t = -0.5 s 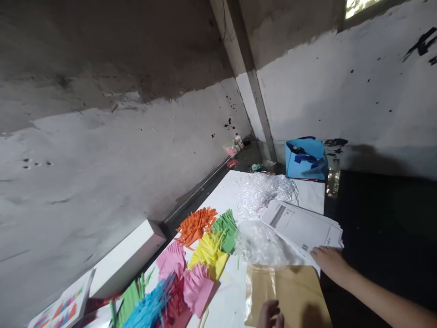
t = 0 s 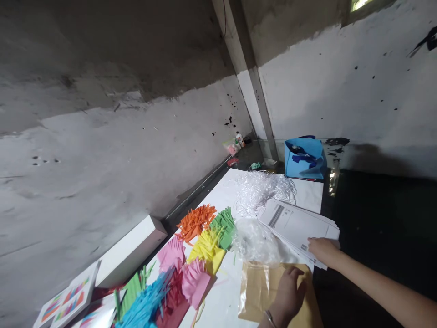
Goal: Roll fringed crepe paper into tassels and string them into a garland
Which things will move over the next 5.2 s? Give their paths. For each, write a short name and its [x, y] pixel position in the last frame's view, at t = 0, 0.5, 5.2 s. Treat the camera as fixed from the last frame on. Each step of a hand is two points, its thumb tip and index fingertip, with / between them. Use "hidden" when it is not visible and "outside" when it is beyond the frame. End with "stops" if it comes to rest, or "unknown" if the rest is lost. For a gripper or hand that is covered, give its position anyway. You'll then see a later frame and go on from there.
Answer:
left hand: [304, 282]/[306, 274] [307, 273]/[312, 263] [254, 211]/[254, 213]

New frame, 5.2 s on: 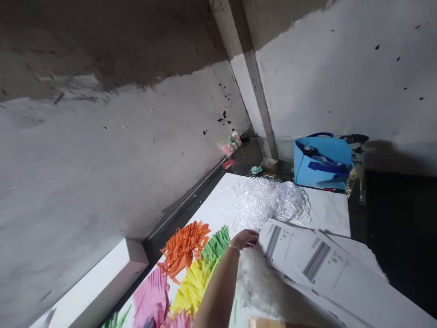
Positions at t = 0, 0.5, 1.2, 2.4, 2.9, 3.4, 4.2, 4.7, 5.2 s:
white cardboard packaging sleeve: hidden [359, 287] [347, 271] [354, 282] [347, 275] [342, 267] [374, 293] outside hidden
left hand: [259, 233]/[260, 234] [260, 235]/[261, 236] [248, 244]/[248, 248] [252, 277]/[255, 276] [245, 229]/[244, 229] [238, 215]/[237, 215] outside unknown

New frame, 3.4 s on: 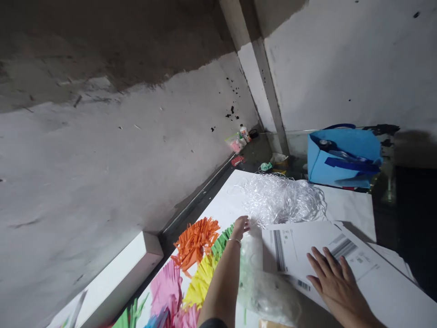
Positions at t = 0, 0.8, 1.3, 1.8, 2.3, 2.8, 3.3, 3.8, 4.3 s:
white cardboard packaging sleeve: [365, 277] [411, 315] outside hidden hidden hidden hidden hidden hidden
left hand: [247, 213]/[246, 212] outside unknown
right hand: [308, 274]/[306, 254] [338, 305]/[319, 287] unknown

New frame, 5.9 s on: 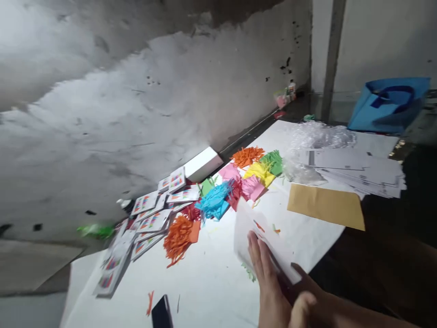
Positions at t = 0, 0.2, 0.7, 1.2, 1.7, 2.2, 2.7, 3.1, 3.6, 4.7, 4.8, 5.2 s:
white cardboard packaging sleeve: [266, 251] [261, 283] [251, 301] [268, 304] [276, 301] [256, 275] [265, 290] [269, 291] [269, 296] [263, 282] [267, 288] [274, 272]
left hand: [287, 280]/[250, 244] [239, 275]/[226, 255] [232, 299]/[244, 297] [255, 303]/[250, 285] [263, 300]/[261, 289] [231, 285]/[236, 269] [230, 287]/[237, 271] [232, 285]/[239, 269] [231, 295]/[231, 289] [241, 287]/[233, 278] [247, 289]/[238, 279] [262, 294]/[253, 270]
right hand: [271, 297]/[256, 262] [277, 275]/[267, 259] [261, 269]/[246, 261] unknown

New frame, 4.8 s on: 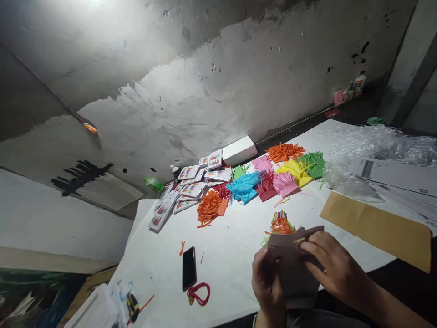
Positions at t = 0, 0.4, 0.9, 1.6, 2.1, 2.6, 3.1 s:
white cardboard packaging sleeve: [295, 269] [307, 259] [297, 272] [290, 260] [295, 262] [296, 266] [298, 269]
left hand: [274, 263]/[266, 252] [289, 272]/[284, 249] [267, 261]/[270, 249] [258, 255]/[256, 244] [263, 261]/[263, 251] [263, 261]/[261, 251] [264, 259]/[262, 246]
right hand: [308, 255]/[296, 246] [302, 267]/[296, 276] [310, 262]/[304, 254] [318, 255]/[319, 238] [319, 243]/[318, 237] [319, 241]/[316, 237] [317, 237]/[312, 238]

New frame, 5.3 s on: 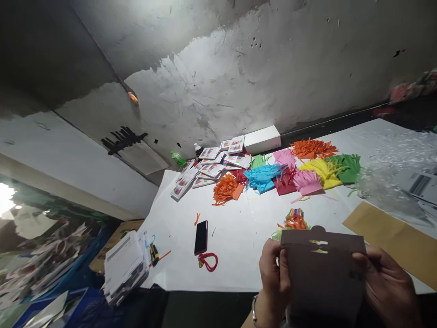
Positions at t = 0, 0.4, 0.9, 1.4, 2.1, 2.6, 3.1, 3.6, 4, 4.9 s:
white cardboard packaging sleeve: [324, 278] [323, 279] [329, 281] [318, 277] [330, 283] [330, 288] [324, 275] [317, 267] [314, 288] [310, 305]
left hand: [283, 250]/[289, 253] [281, 243]/[288, 246] [282, 247]/[285, 240] [281, 246]/[284, 245] [286, 247]/[296, 245] [289, 249]/[300, 243] [294, 244]/[306, 242] [300, 248]/[307, 251] [309, 246]/[309, 254] [319, 247]/[309, 251]
right hand: [353, 253]/[353, 256] [352, 242]/[370, 271] [347, 250]/[338, 254] [350, 253]/[333, 256] [357, 255]/[343, 253] [362, 249]/[349, 247] [358, 259]/[340, 251] [329, 259]/[329, 266] [327, 258]/[332, 266] [330, 270]/[313, 247]

